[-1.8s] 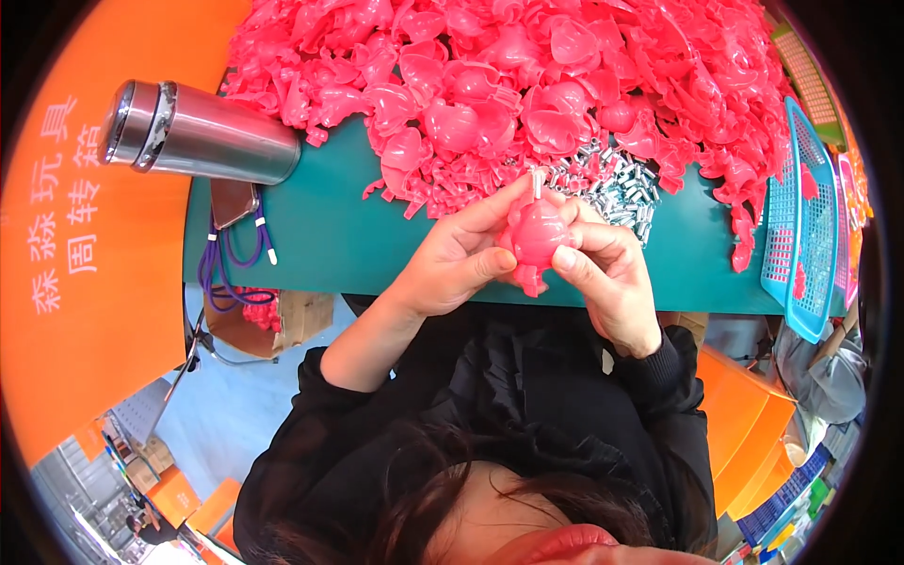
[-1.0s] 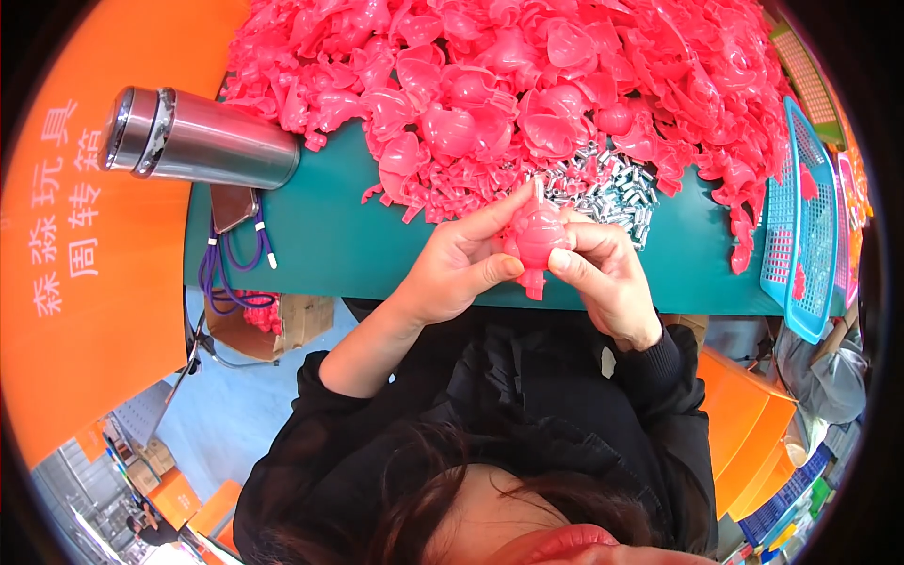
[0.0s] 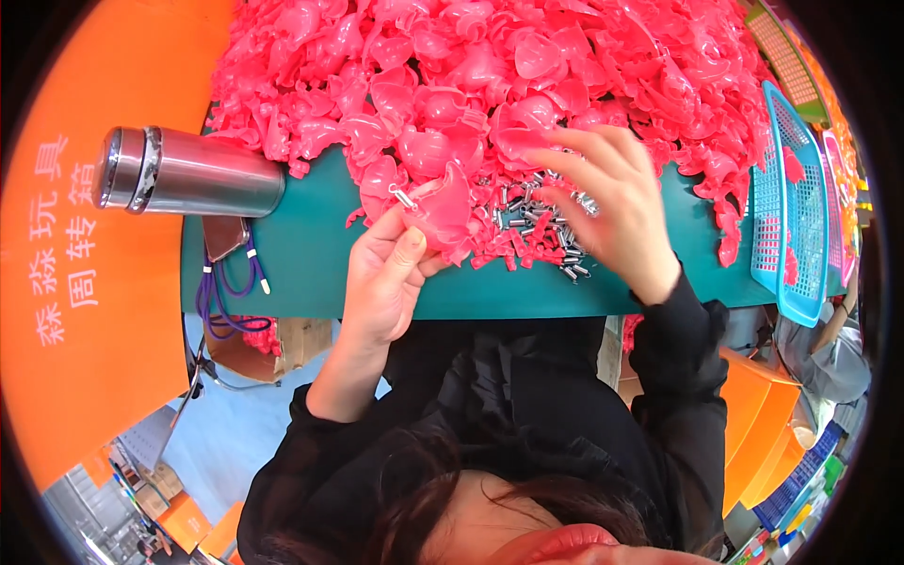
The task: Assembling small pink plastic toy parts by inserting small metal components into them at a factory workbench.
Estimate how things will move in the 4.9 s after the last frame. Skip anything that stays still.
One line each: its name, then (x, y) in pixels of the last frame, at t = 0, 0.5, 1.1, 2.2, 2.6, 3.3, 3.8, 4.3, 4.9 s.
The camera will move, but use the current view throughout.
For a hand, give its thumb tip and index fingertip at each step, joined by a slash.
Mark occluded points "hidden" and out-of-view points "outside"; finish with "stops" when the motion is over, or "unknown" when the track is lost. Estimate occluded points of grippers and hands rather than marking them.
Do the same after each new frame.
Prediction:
pink toy body shell with metal clasp: (442, 215) (450, 207) (396, 187) (432, 199) (474, 204) (465, 207) (470, 210) (483, 216) (515, 236)
pink cupped plastic shell: (518, 144) (527, 153) (522, 122) (528, 150) stops
pink toy cover shell: hidden hidden hidden hidden (613, 127) (585, 174) stops
left hand: (409, 231)/(430, 199) (415, 218)/(442, 186) (377, 214)/(384, 174) (391, 210)/(429, 195) (427, 215)/(462, 198) (439, 225)/(450, 192) (445, 228)/(460, 204) (455, 228)/(472, 216) (489, 242)/(507, 223)
right hand: (557, 191)/(545, 158) (550, 140)/(518, 127) (523, 150)/(525, 96) (557, 130)/(563, 90) (626, 158)/(625, 144) (584, 206)/(585, 174) (561, 255)/(568, 244) (567, 255)/(566, 249) (567, 210)/(559, 207)

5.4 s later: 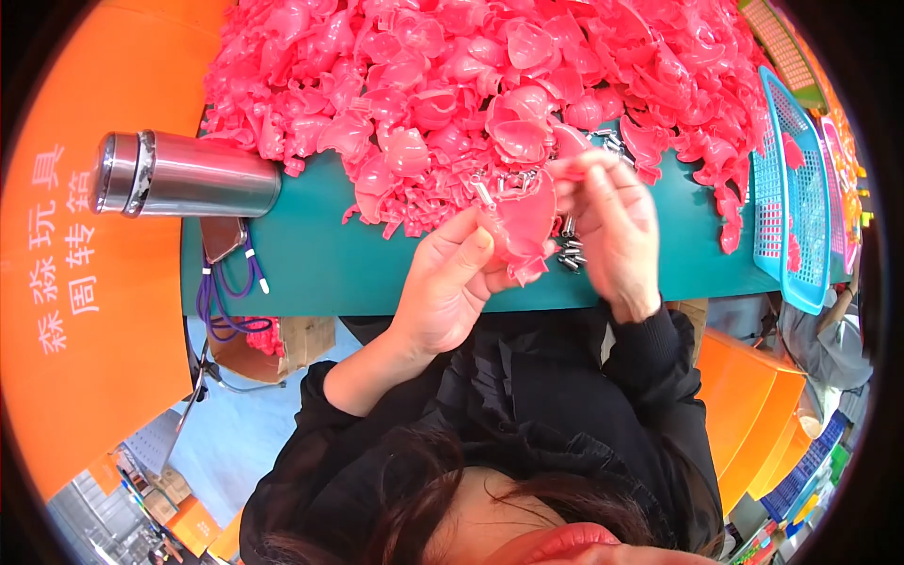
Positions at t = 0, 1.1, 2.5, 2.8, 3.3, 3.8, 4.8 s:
pink toy body shell with metal clasp: (523, 226) (520, 255) (522, 264) (529, 272) (504, 244) (450, 210) (451, 206)
left hand: (478, 231)/(513, 215) (471, 225)/(524, 234) (482, 231)/(528, 240) (506, 279)/(533, 225) (499, 254)/(512, 205) (415, 210)/(432, 167) (406, 203)/(441, 174)
right hand: (594, 170)/(570, 150) (553, 221)/(541, 214) (561, 242)/(538, 227) (562, 240)/(550, 220) (559, 234)/(542, 208) (572, 236)/(566, 230) (743, 37)/(742, 10)

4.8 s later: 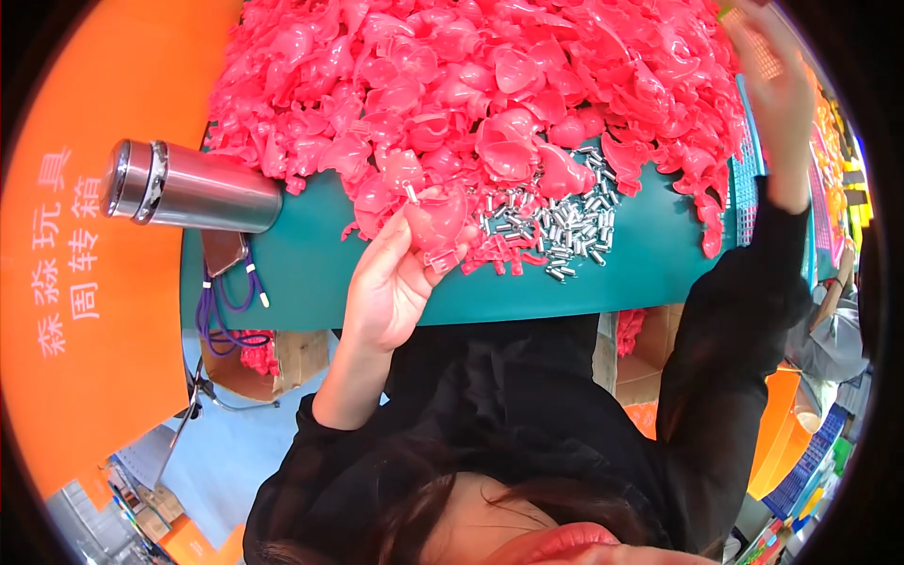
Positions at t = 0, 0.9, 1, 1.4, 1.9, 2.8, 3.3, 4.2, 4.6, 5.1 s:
pink toy body shell with metal clasp: (439, 223) (475, 245) (471, 246) (476, 244) (480, 257) (480, 261) (486, 259) (516, 252) (501, 270) (530, 289)
pink toy cover shell: (562, 172) (510, 235) (506, 222) (524, 211) (531, 237) (516, 251) (510, 255) (542, 260) (523, 273) (552, 290)
left hand: (398, 222)/(430, 194) (484, 274)/(457, 198) (477, 273)/(447, 196) (482, 276)/(448, 196) (478, 283)/(455, 201) (487, 285)/(461, 207) (490, 283)/(465, 212) (493, 281)/(477, 188) (493, 300)/(492, 228) (518, 329)/(493, 289)
right hand: (705, 44)/(704, 18) (515, 255)/(506, 190) (518, 247)/(506, 196) (547, 211)/(536, 182) (539, 274)/(528, 200) (512, 298)/(507, 207) (506, 290)/(494, 210) (514, 296)/(524, 203) (512, 296)/(512, 241) (525, 328)/(518, 250)

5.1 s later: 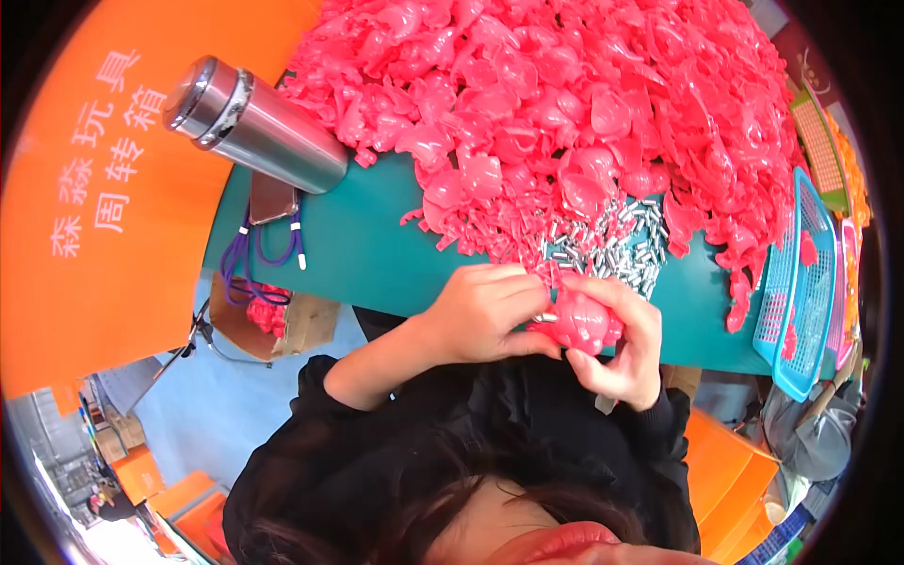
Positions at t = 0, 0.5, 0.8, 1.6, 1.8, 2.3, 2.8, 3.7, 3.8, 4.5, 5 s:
pink toy body shell with metal clasp: (576, 322) (719, 284) (805, 295) hidden hidden hidden hidden hidden hidden hidden hidden
pink toy cover shell: (599, 329) (730, 289) (807, 298) hidden hidden hidden hidden hidden hidden hidden hidden
pink toy body shell: hidden (440, 190) (451, 191) (499, 306) (492, 344) (474, 259) (487, 255) (546, 270) (540, 260) (542, 275) (538, 274)
left hand: (553, 356)/(540, 312) (534, 257)/(520, 252) (449, 204)/(430, 172) (485, 293)/(513, 277) (474, 292)/(518, 294) (428, 237)/(482, 228) (468, 250)/(492, 223) (524, 264)/(541, 231) (519, 259)/(545, 236) (525, 272)/(552, 249) (512, 268)/(540, 262)
right hand: (564, 357)/(578, 283) (717, 290)/(732, 262) (801, 292)/(818, 284) (534, 324)/(532, 308) (534, 347)/(529, 332) (538, 235)/(537, 217) (562, 227)/(565, 214) (577, 269)/(588, 264) (567, 278)/(572, 266) (579, 254)/(569, 233) (574, 278)/(553, 251)

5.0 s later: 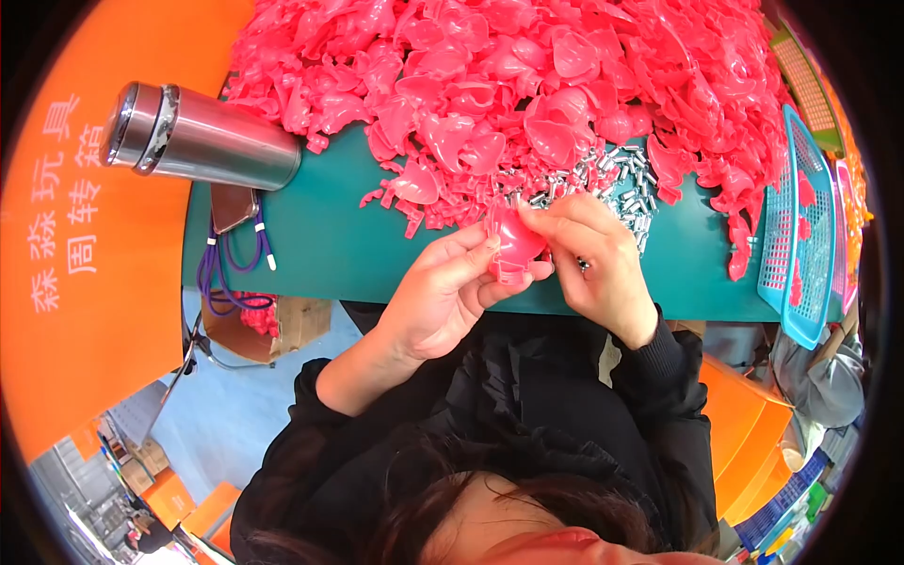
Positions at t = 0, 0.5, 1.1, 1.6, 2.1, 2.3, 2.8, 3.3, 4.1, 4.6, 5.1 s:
pink toy body shell: (516, 240) (475, 246) (345, 190) (431, 214) (462, 228) (477, 237) (492, 266) (494, 264) (484, 228) (501, 241) (510, 257)
pink domed plastic shell: (414, 182) (414, 182) (415, 182) (461, 195) (565, 198) (517, 226) (498, 245) (498, 246) (478, 224) (494, 239) (505, 250)
small metal clasp: hidden hidden hidden hidden hidden hidden hidden hidden hidden (566, 221) (530, 236)
left hand: (487, 237)/(518, 226) (455, 243)/(481, 216) (312, 202)/(333, 156) (417, 229)/(423, 161) (451, 248)/(452, 171) (455, 248)/(474, 176) (470, 281)/(501, 195) (487, 293)/(497, 198) (457, 220)/(479, 195) (467, 209)/(504, 210) (495, 232)/(511, 229)
right hand: (558, 239)/(530, 213) (514, 265)/(487, 224) (448, 212)/(443, 193) (501, 198)/(492, 207) (562, 217)/(563, 198) (534, 243)/(532, 238) (519, 247)/(515, 258) (516, 250)/(514, 264) (598, 206)/(599, 183) (580, 222)/(578, 216) (537, 229)/(543, 230)

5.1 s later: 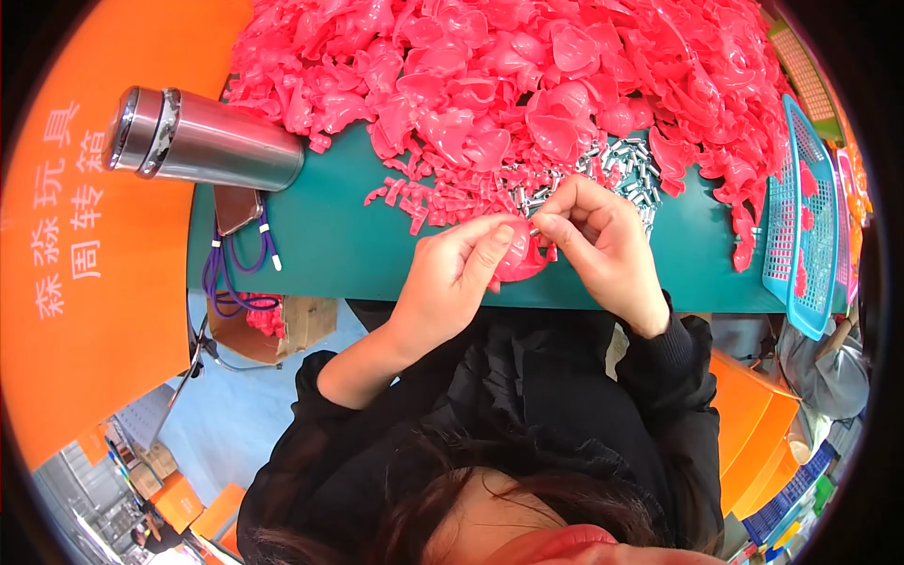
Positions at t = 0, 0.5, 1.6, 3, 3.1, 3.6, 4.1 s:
pink toy body shell: (516, 251) (514, 263) (512, 247) (492, 201) (491, 202) (490, 204) (504, 218)
small metal clasp: (535, 230) (536, 235) (536, 211) (449, 183) (445, 189) (441, 185) (458, 194)
pink toy cover shell: (672, 158) (672, 158) (672, 158) (681, 170) (701, 184) (693, 266) hidden
left hand: (500, 227)/(516, 224) (488, 217)/(523, 234) (536, 291)/(515, 193) (473, 221)/(487, 183) (477, 224)/(484, 180) (468, 213)/(485, 193) (489, 226)/(491, 220)
right hand: (542, 223)/(548, 224) (547, 234)/(552, 229) (538, 228)/(538, 212) (687, 202)/(693, 181) (710, 205)/(708, 189) (715, 215)/(713, 194) (715, 190)/(717, 183)

